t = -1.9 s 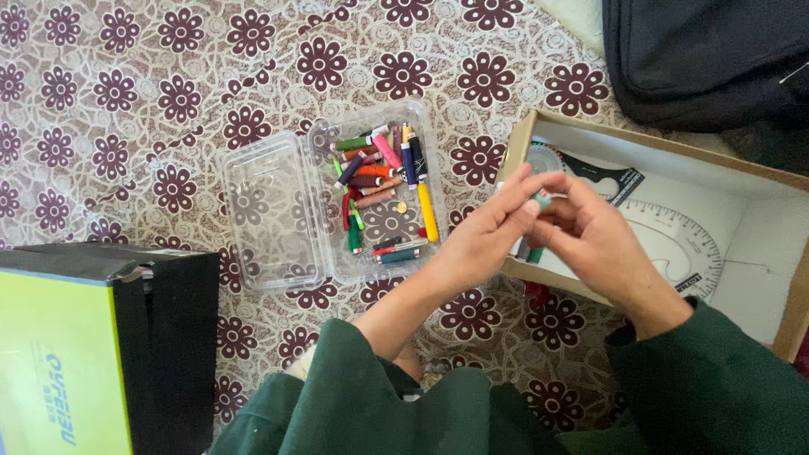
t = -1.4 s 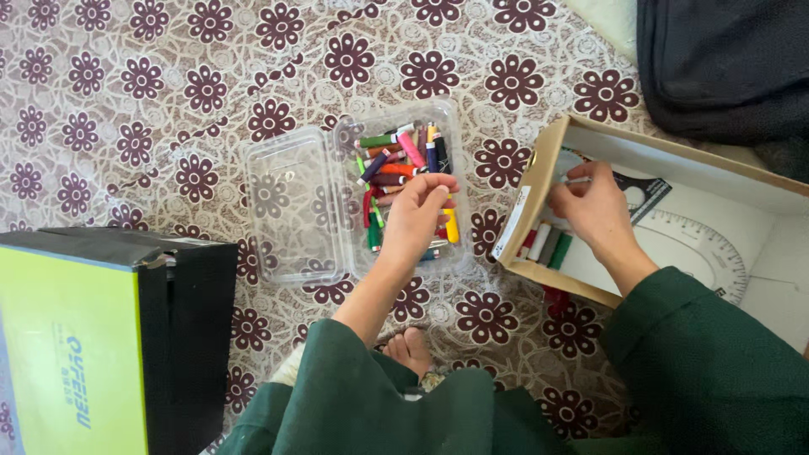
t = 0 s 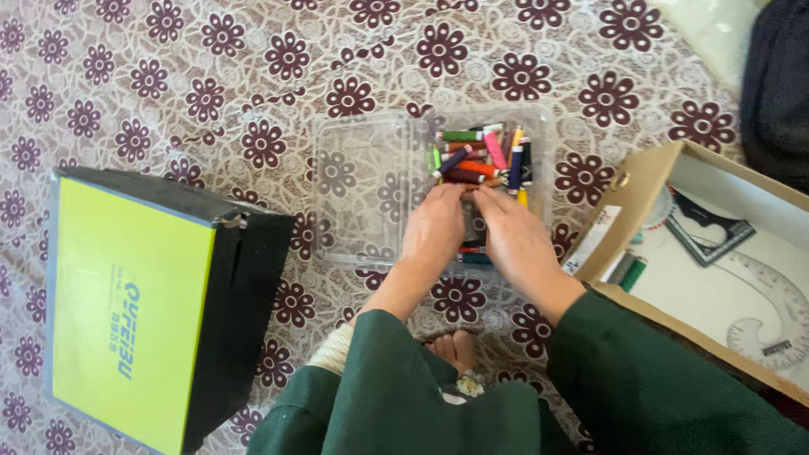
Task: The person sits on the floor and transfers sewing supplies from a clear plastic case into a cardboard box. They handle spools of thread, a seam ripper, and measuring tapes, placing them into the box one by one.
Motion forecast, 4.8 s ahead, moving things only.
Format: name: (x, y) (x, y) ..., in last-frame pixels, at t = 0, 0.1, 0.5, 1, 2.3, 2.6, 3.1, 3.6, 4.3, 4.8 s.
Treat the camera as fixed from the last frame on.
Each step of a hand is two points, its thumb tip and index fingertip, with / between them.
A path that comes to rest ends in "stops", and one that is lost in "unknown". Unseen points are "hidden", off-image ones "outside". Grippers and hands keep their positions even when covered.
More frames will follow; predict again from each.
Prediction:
dusty rose thread spool: hidden hidden (480, 198) (697, 217) hidden hidden hidden hidden hidden (644, 228)
bright orange thread spool: (478, 168) (478, 168) (478, 168) (478, 168) (478, 168) (478, 168) (478, 168) (501, 195) (687, 205) (654, 213)
maroon thread spool: (465, 176) (465, 176) (465, 176) (465, 176) (465, 176) (465, 176) hidden hidden (564, 231) (586, 241)
left hand: (455, 203)/(460, 192) (451, 200)/(454, 180) (460, 188)/(460, 175) (534, 214)/(538, 202) (561, 242)/(565, 231) (549, 240)/(554, 230) (472, 193)/(479, 158) (506, 203)/(487, 193) (579, 218)/(572, 191) (580, 207)/(585, 201)
right hand: (492, 224)/(478, 193) (485, 217)/(470, 187) (497, 215)/(499, 202) (707, 243)/(706, 229) (627, 228)/(629, 219) (631, 229)/(628, 222) (565, 195)/(564, 190) (520, 207)/(518, 194) (674, 235)/(682, 214) (654, 231)/(669, 214)

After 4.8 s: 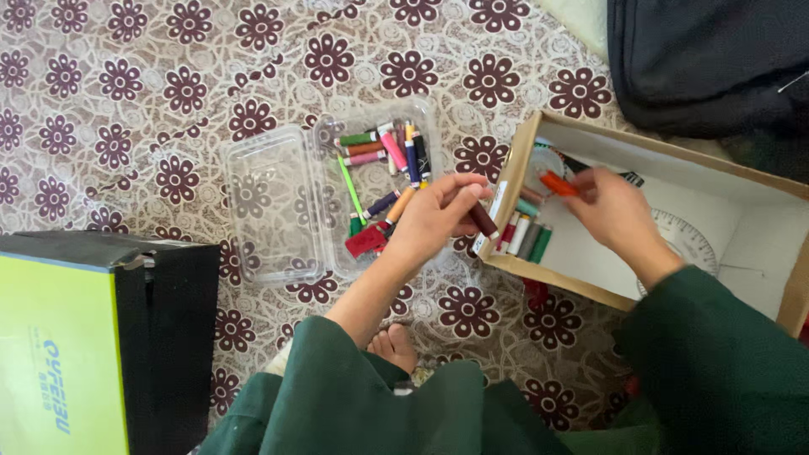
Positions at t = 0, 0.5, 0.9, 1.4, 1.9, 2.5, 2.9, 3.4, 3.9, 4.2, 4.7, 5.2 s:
maroon thread spool: (483, 220) (501, 214) (545, 188) (549, 173) stops
bright pink thread spool: (393, 149) (393, 149) (393, 149) (393, 149) (393, 149) (401, 145) (403, 183) (615, 162) (553, 164) stops
navy thread spool: (412, 162) (412, 162) (412, 162) (412, 162) (412, 162) (412, 162) (412, 162) (412, 162) (412, 162) (412, 162) (412, 162) (407, 193)
peach thread spool: (401, 205) (401, 205) (401, 205) (401, 205) (401, 205) (401, 205) (401, 205) (401, 205) (401, 205) (401, 205) (416, 202) (432, 200)
left hand: (474, 189)/(484, 183) (489, 188)/(480, 190) (507, 192)/(501, 166) (477, 194)/(481, 186) (484, 200)/(488, 193) (406, 195)/(403, 184) (395, 194)/(391, 184) (461, 203)/(466, 192) (501, 218)/(505, 208) (502, 217)/(506, 207) (438, 208)/(442, 194) (419, 226)/(419, 216)
right hand: (565, 202)/(577, 183) (560, 179)/(556, 171) (560, 204)/(554, 188) (557, 175)/(566, 167) (561, 169)/(562, 162) (408, 169)/(408, 154) (407, 198)/(407, 182) (609, 167)/(610, 148) (570, 169)/(571, 157) (576, 167)/(569, 157) (440, 198)/(436, 173) (426, 207)/(414, 189)

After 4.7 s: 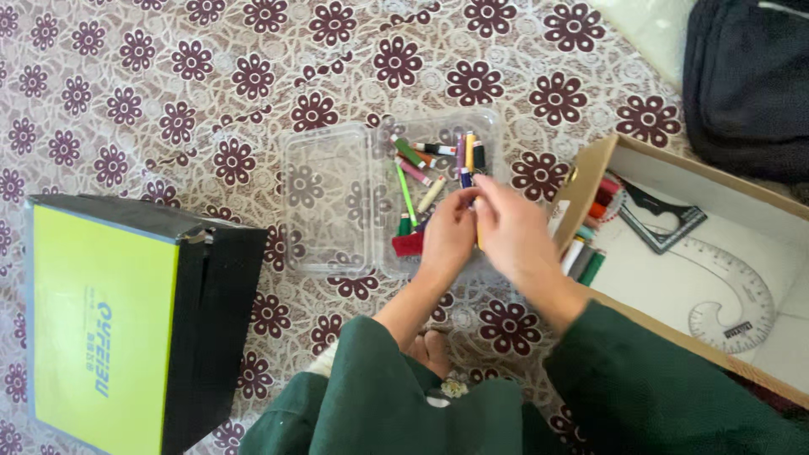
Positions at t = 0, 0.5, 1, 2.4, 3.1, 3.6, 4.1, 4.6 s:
navy thread spool: (465, 179) (441, 195) (516, 182) (596, 168) (614, 173) stops
peach thread spool: (455, 210) (474, 207) (496, 203) (558, 222) (621, 226) (594, 224) (620, 228) (620, 228)
dark purple thread spool: (428, 218) (428, 218) (428, 218) (428, 218) (428, 218) (428, 218) (428, 218) (451, 208)
left hand: (471, 213)/(476, 199) (450, 229)/(451, 219) (510, 206)/(505, 181) (550, 233)/(553, 214) (573, 235)/(576, 226) (568, 241)/(573, 232) (535, 238)/(542, 227) (444, 210)/(443, 188)
right hand: (480, 203)/(477, 177) (459, 210)/(448, 191) (534, 193)/(527, 173) (611, 175)/(609, 175) (635, 213)/(650, 211) (606, 207)/(608, 199) (625, 193)/(631, 197) (462, 218)/(461, 210)

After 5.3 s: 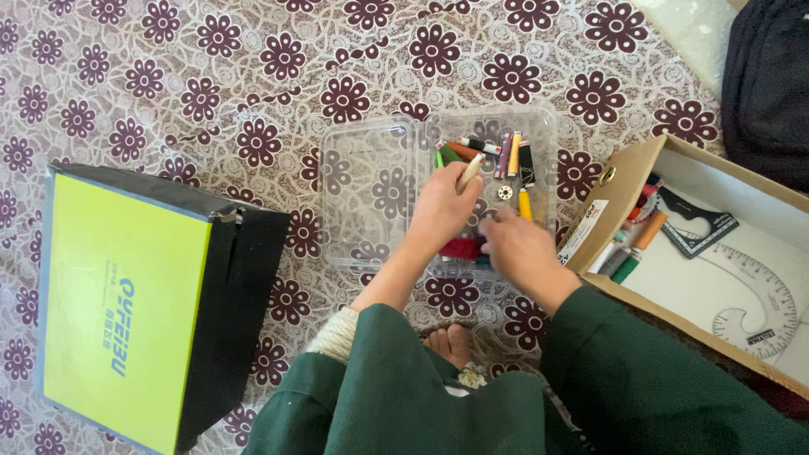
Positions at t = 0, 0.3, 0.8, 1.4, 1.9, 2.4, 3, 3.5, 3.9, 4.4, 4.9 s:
cream thread spool: (470, 171) (468, 166) (625, 185) (636, 224) (633, 231) (641, 223) stops
dark purple thread spool: (521, 191) (532, 184) (641, 174) (649, 206) (640, 211) (692, 197) (650, 195) (654, 194) (682, 190) stops
olive green thread spool: (450, 155) (450, 155) (450, 155) (450, 155) (450, 155) (450, 155) (450, 155) (450, 155) (450, 155) (450, 155) (472, 143)
left hand: (479, 175)/(472, 171) (479, 172)/(483, 166) (611, 195)/(612, 161) (613, 244)/(616, 238) (611, 245)/(614, 239) (609, 246)/(615, 241) (607, 246)/(613, 241) (606, 247)/(612, 242) (568, 232)/(573, 233) (477, 195)/(463, 179) (476, 162)/(469, 156)
right hand: (487, 247)/(488, 236) (533, 207)/(537, 201) (622, 200)/(606, 194) (635, 221)/(631, 234) (626, 223)/(632, 231) (668, 205)/(680, 209) (666, 202)/(670, 201) (660, 209)/(673, 200) (687, 188)/(686, 182) (487, 169)/(487, 143) (484, 165)/(483, 137)

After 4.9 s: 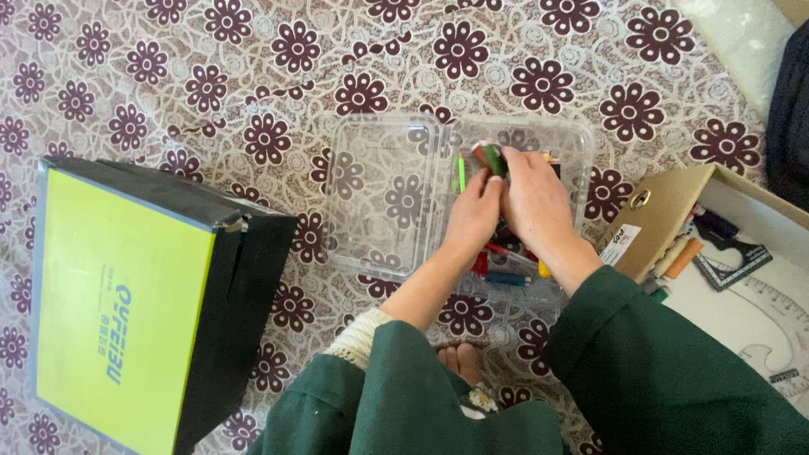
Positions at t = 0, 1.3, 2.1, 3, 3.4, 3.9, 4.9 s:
olive green thread spool: (494, 159) (621, 192) (612, 193) stops
black thread spool: hidden (611, 225) (804, 281) (693, 234) (690, 234) (726, 241) (726, 241)
mauve pink thread spool: hidden (599, 260) (655, 262) (697, 309) (695, 305) (680, 292) (667, 236)
left hand: (495, 177)/(488, 169) (606, 225)/(605, 222) (639, 259)/(646, 232) (681, 303)/(684, 289) (673, 296)/(659, 280) (675, 290)/(651, 272) (674, 307)/(672, 293)
right hand: (504, 182)/(505, 152) (648, 230)/(619, 216) (800, 287)/(802, 266) (715, 245)/(707, 241) (698, 235)/(690, 238) (696, 300)/(672, 294) (692, 244)/(687, 250)

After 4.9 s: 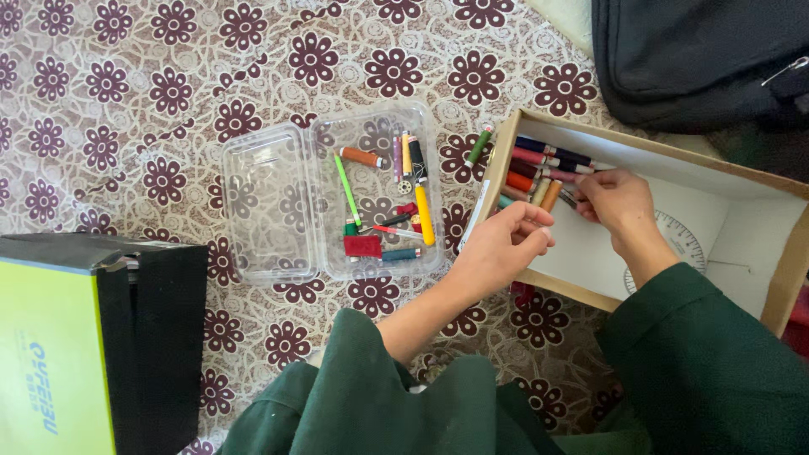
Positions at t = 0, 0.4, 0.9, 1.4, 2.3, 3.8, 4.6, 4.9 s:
olive green thread spool: (478, 147) (478, 147) (497, 130) (512, 116) (604, 152) (585, 196) (566, 195) hidden
left hand: (544, 235)/(546, 223) (450, 168)/(459, 164) (441, 188)/(447, 178) (444, 191)/(449, 180) (483, 185)/(491, 174) (551, 225)/(546, 184) (567, 249)/(571, 233) (499, 196)/(510, 179)
right hand: (581, 177)/(582, 184) (511, 167)/(508, 158) (490, 159)/(493, 153) (491, 151)/(496, 137) (599, 182)/(617, 151) (606, 211)/(611, 196) (574, 212)/(580, 203) (520, 184)/(522, 175)

